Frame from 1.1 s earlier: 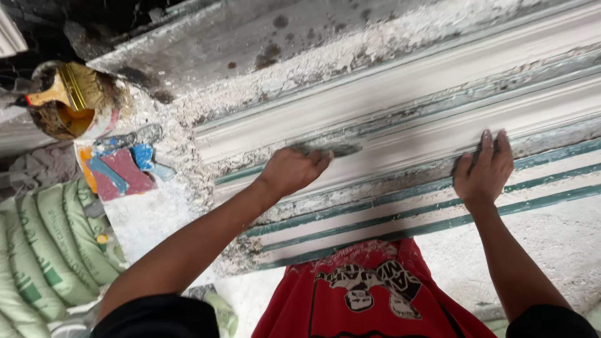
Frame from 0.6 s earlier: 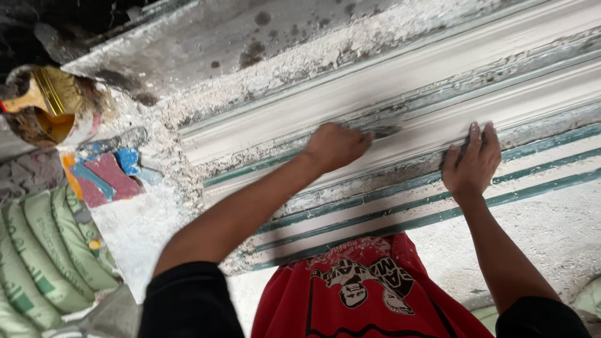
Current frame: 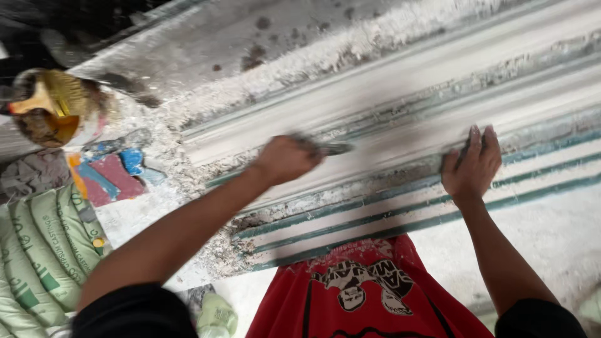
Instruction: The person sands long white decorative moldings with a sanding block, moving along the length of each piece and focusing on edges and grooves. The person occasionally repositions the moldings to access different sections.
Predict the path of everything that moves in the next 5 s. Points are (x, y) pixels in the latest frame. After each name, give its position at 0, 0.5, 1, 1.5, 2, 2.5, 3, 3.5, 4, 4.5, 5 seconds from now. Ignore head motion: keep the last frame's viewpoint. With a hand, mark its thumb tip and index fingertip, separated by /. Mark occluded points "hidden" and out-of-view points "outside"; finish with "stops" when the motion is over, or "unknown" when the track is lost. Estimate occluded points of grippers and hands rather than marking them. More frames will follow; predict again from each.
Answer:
small dark metal scraper: (329, 148) (322, 153) (318, 155) (330, 146) (439, 107) (400, 115) (388, 124) (462, 97) (497, 89) (480, 99) (472, 89)
left hand: (309, 155)/(315, 149) (294, 162)/(323, 153) (289, 163)/(315, 155) (331, 156)/(336, 147) (429, 117)/(427, 113) (396, 125)/(394, 114) (355, 144)/(373, 127) (430, 108)/(453, 97) (470, 102)/(486, 91) (445, 109)/(467, 92) (463, 97)/(449, 95)
right hand: (457, 150)/(476, 127) (455, 149)/(474, 126) (454, 153)/(474, 130) (458, 152)/(475, 128) (457, 151)/(476, 128) (432, 153)/(455, 132) (555, 116)/(573, 97) (579, 113)/outside (578, 112)/outside (578, 118)/outside (578, 117)/(599, 96)

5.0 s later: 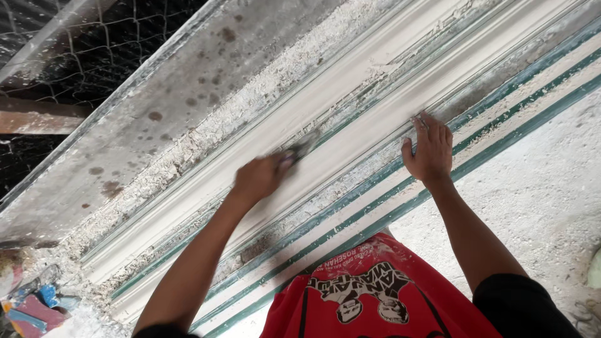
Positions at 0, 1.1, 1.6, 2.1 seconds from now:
small dark metal scraper: (300, 150) (424, 58) (322, 141) (380, 92)
left hand: (290, 161)/(289, 158) (417, 70)/(405, 71) (311, 163)/(316, 144) (359, 111)/(374, 94)
right hand: (409, 139)/(416, 118) (390, 153)/(400, 131) (500, 67)/(511, 38) (507, 60)/(516, 32)

